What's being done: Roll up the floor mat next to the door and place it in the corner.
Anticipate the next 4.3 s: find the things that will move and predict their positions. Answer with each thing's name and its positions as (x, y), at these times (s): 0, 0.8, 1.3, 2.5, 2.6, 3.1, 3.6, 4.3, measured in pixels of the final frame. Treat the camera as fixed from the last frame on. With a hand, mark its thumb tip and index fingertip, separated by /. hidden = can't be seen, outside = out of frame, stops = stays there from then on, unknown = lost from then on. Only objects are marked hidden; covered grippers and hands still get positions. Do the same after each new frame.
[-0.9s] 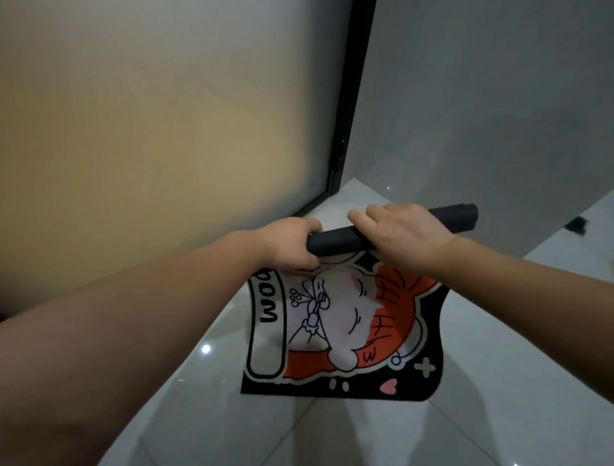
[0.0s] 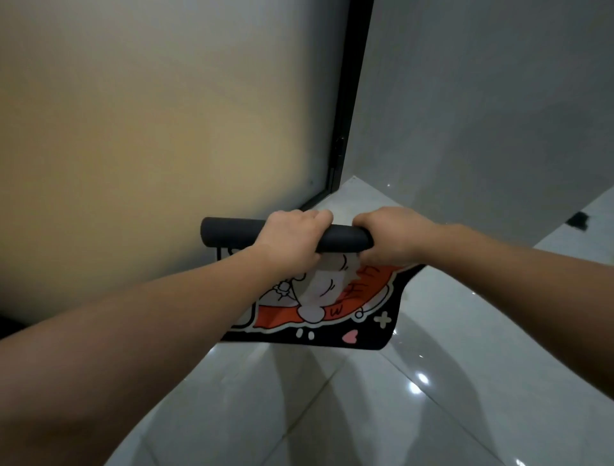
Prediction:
cartoon floor mat with black backing: (326, 269) (341, 256) (338, 253) (335, 257) (327, 256) (325, 256) (348, 250) (358, 177)
left hand: (320, 242)/(324, 222) (323, 268)/(327, 246) (323, 273)/(328, 236) (318, 269)/(323, 246) (317, 260)/(326, 236) (321, 261)/(332, 239) (335, 273)/(335, 247) (356, 150)/(341, 161)
right hand: (358, 256)/(358, 242) (364, 241)/(359, 231) (357, 249)/(359, 235) (358, 266)/(351, 242) (358, 281)/(351, 257) (356, 282)/(353, 258) (368, 254)/(356, 237) (368, 247)/(377, 222)

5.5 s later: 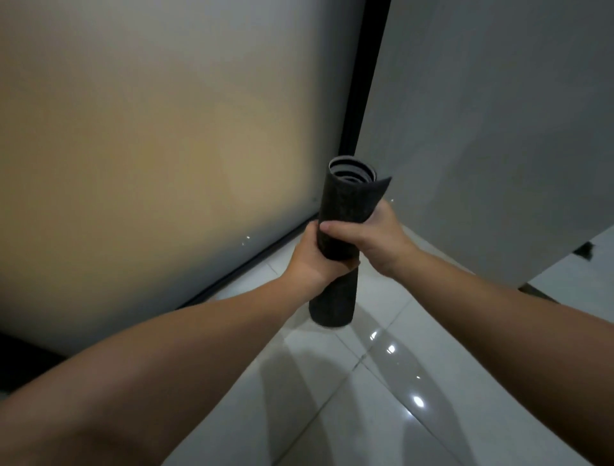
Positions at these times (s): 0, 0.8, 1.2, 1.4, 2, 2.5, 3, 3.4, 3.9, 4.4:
cartoon floor mat with black backing: (342, 245) (266, 281) (128, 367) (8, 433) outside outside outside outside outside outside
left hand: (361, 260)/(336, 225) (276, 307)/(272, 271) (137, 387)/(137, 347) outside/(21, 410) outside outside outside outside outside outside
right hand: (321, 226)/(332, 202) (331, 238)/(311, 197) (198, 314)/(148, 300) (116, 354)/(54, 353) outside outside outside outside outside outside

